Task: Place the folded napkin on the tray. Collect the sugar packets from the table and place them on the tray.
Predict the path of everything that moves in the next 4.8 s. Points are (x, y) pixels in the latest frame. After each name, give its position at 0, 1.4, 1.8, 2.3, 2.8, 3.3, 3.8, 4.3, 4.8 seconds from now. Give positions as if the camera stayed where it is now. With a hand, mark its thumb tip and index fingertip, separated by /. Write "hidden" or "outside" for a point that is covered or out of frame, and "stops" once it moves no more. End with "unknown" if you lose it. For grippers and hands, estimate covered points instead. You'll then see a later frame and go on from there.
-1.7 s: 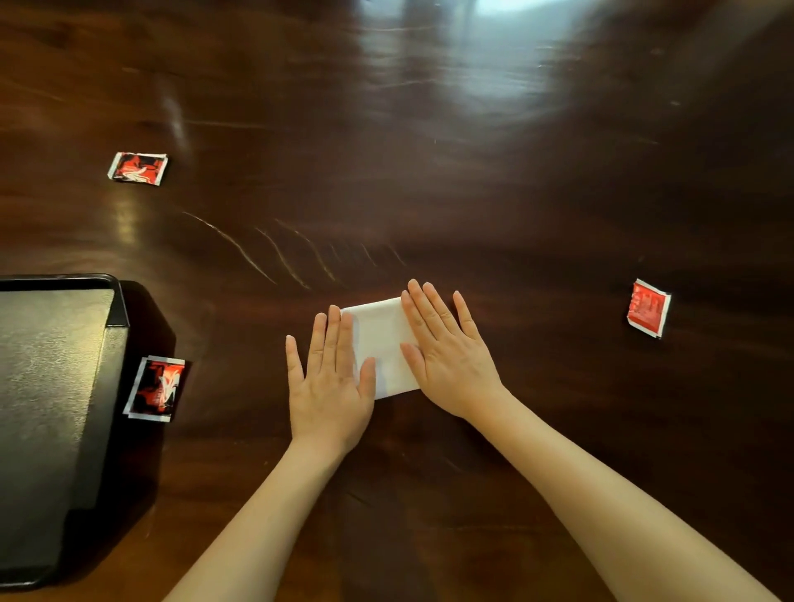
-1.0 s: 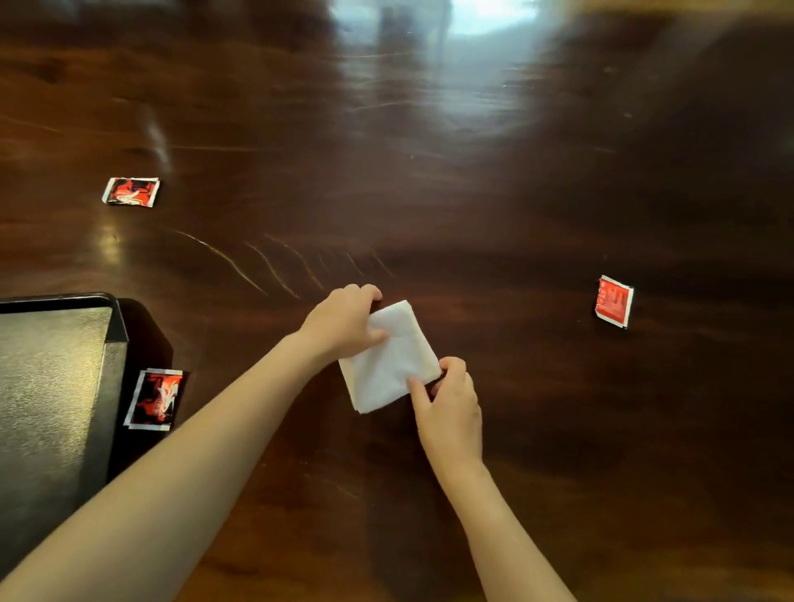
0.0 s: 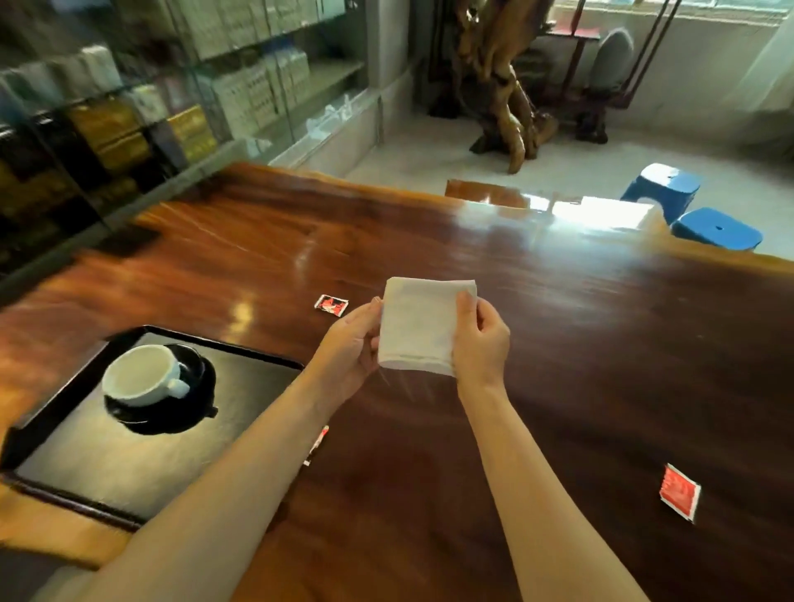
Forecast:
white folded napkin: (426, 325) (243, 409) (242, 415) stops
red sugar packet: (679, 492) (679, 492) (679, 492) (679, 492) (679, 492) (679, 492) (679, 492) (669, 485) (647, 471)
left hand: (382, 300)/(406, 310) (214, 429)/(215, 423) (210, 430)/(210, 420) (204, 433)/(197, 418) (253, 407)/(254, 413) (382, 436)/(385, 437) (570, 482)/(560, 481) (574, 497)/(571, 455) (567, 499)/(568, 455)
right hand: (469, 291)/(450, 303) (264, 391)/(277, 381) (264, 395)/(278, 388) (258, 403)/(275, 374) (332, 424)/(353, 405) (449, 483)/(464, 471) (655, 503)/(676, 495) (658, 500)/(671, 483) (643, 491)/(652, 492)

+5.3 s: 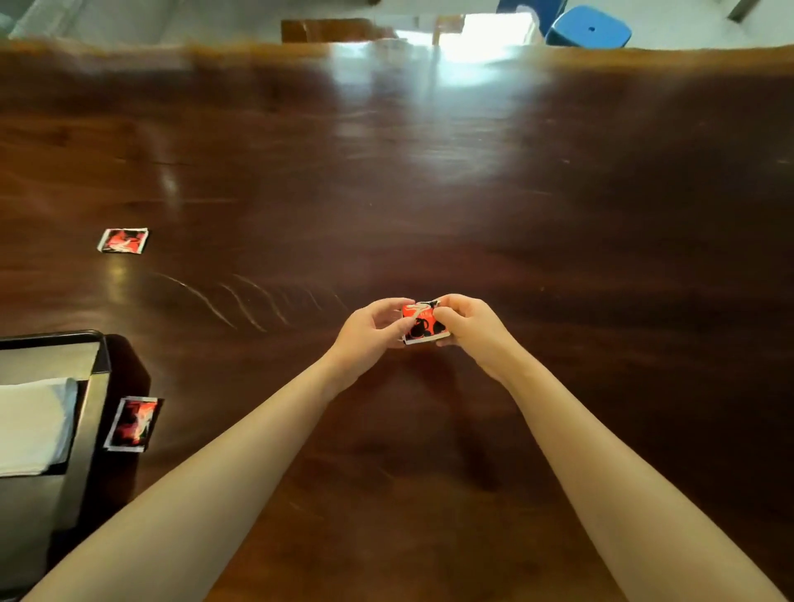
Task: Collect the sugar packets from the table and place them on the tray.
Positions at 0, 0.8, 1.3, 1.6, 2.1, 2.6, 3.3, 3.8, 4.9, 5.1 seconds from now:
red sugar packet: (424, 321) (29, 333) outside (33, 339) hidden hidden hidden hidden hidden hidden
red sugar packet: (133, 423) (133, 423) (126, 420) (114, 337) (57, 281) (30, 290) outside hidden hidden hidden
red sugar packet: (123, 241) (123, 241) (123, 241) (123, 241) (123, 241) (120, 241) (1, 275) outside outside outside
left hand: (413, 317)/(415, 302) (15, 336)/outside outside (18, 330)/(22, 323) (65, 285)/(59, 273) (37, 296)/(26, 281) outside/(6, 294) outside outside outside
right hand: (437, 308)/(423, 314) (129, 350)/(143, 344) (138, 412)/(143, 384) (132, 325)/(131, 330) (88, 273)/(97, 267) (118, 244)/(136, 223) (12, 269)/(6, 248) outside outside outside

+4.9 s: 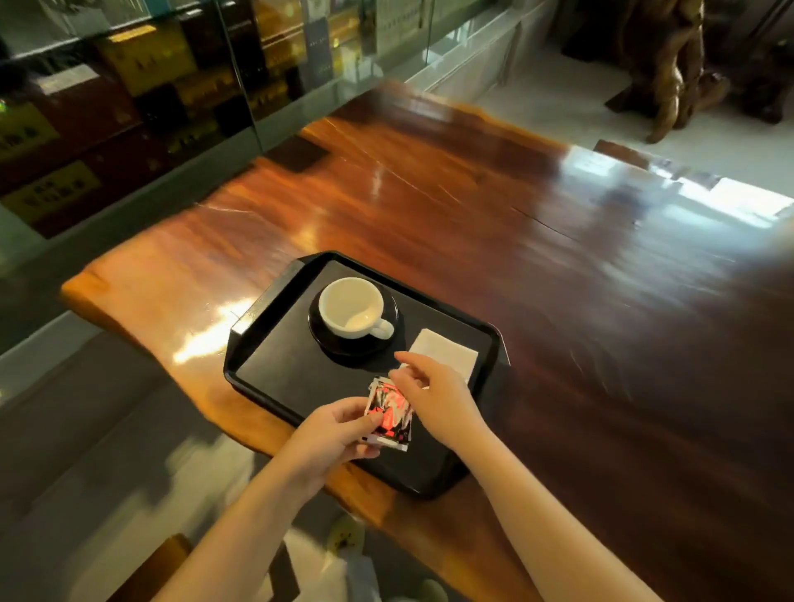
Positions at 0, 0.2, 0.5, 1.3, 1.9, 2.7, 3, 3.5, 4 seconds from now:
red sugar packet: (390, 413) (361, 391) (352, 383) (346, 409) (346, 413) stops
left hand: (384, 410)/(393, 403) (359, 396)/(364, 391) (352, 387)/(357, 382) (340, 393)/(335, 378) (328, 404)/(336, 380) (336, 424)/(353, 389) (335, 425)/(353, 394) (333, 417)/(349, 388) (332, 417)/(348, 385)
right hand: (395, 368)/(393, 346) (367, 392)/(378, 365) (337, 404)/(357, 363) (348, 427)/(375, 383) (353, 424)/(375, 400) (343, 430)/(361, 398) (340, 433)/(359, 405) (343, 426)/(364, 399) (342, 428)/(365, 400)

